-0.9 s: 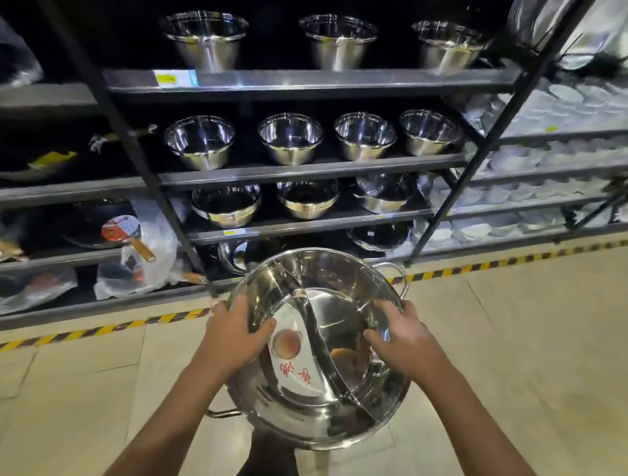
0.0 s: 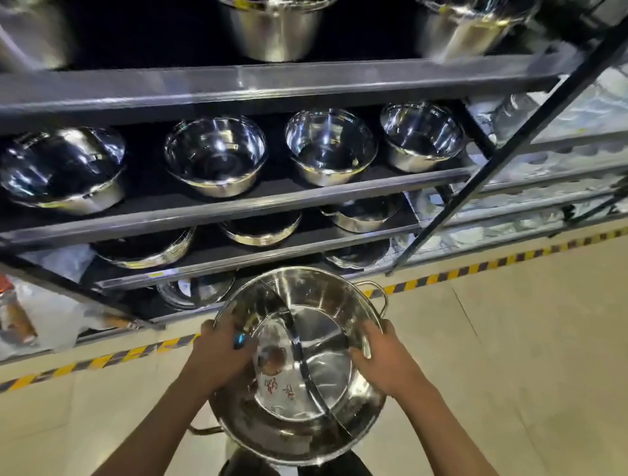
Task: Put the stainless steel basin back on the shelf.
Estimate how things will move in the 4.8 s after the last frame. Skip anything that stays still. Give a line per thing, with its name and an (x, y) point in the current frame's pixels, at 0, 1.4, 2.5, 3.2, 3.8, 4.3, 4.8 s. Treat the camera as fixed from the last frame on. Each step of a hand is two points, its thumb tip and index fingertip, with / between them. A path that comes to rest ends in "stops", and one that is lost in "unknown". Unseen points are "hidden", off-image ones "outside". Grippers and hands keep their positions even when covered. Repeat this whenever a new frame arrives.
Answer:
divided steel hot pot with red-and-white label: (297, 363) (280, 277) (279, 264) stops
left hand: (258, 337)/(240, 313) (260, 284)/(250, 279) (260, 301)/(254, 290) (191, 333)/(191, 306) (188, 329)/(190, 302) (254, 316)/(250, 297) (277, 306)/(280, 281)
right hand: (351, 351)/(356, 329) (301, 271)/(306, 260) (305, 301)/(305, 289) (227, 320)/(218, 299) (225, 312)/(213, 294) (297, 307)/(300, 293) (310, 291)/(301, 272)

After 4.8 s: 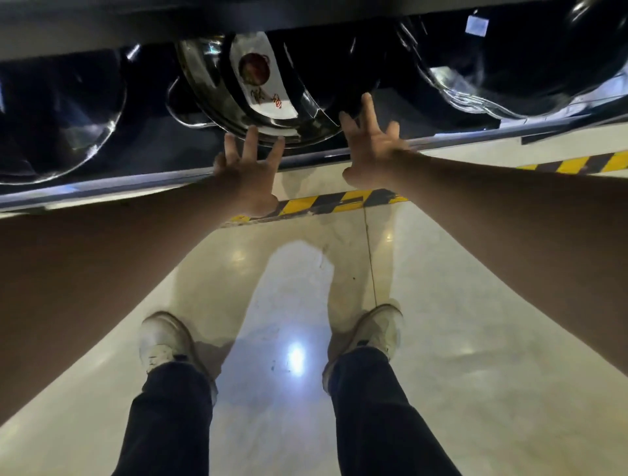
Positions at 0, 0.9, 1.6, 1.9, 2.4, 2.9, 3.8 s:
divided steel hot pot with red-and-white label: (283, 78) (276, 80) (273, 88) (275, 89) (301, 103) stops
left hand: (270, 201)/(279, 135) (231, 191)/(253, 131) (237, 206)/(256, 150) (229, 197)/(254, 136) (332, 167)/(362, 38) unknown
right hand: (361, 173)/(341, 113) (359, 179)/(332, 116) (353, 192)/(337, 132) (356, 180)/(341, 125) (515, 172)/(541, 85) outside outside

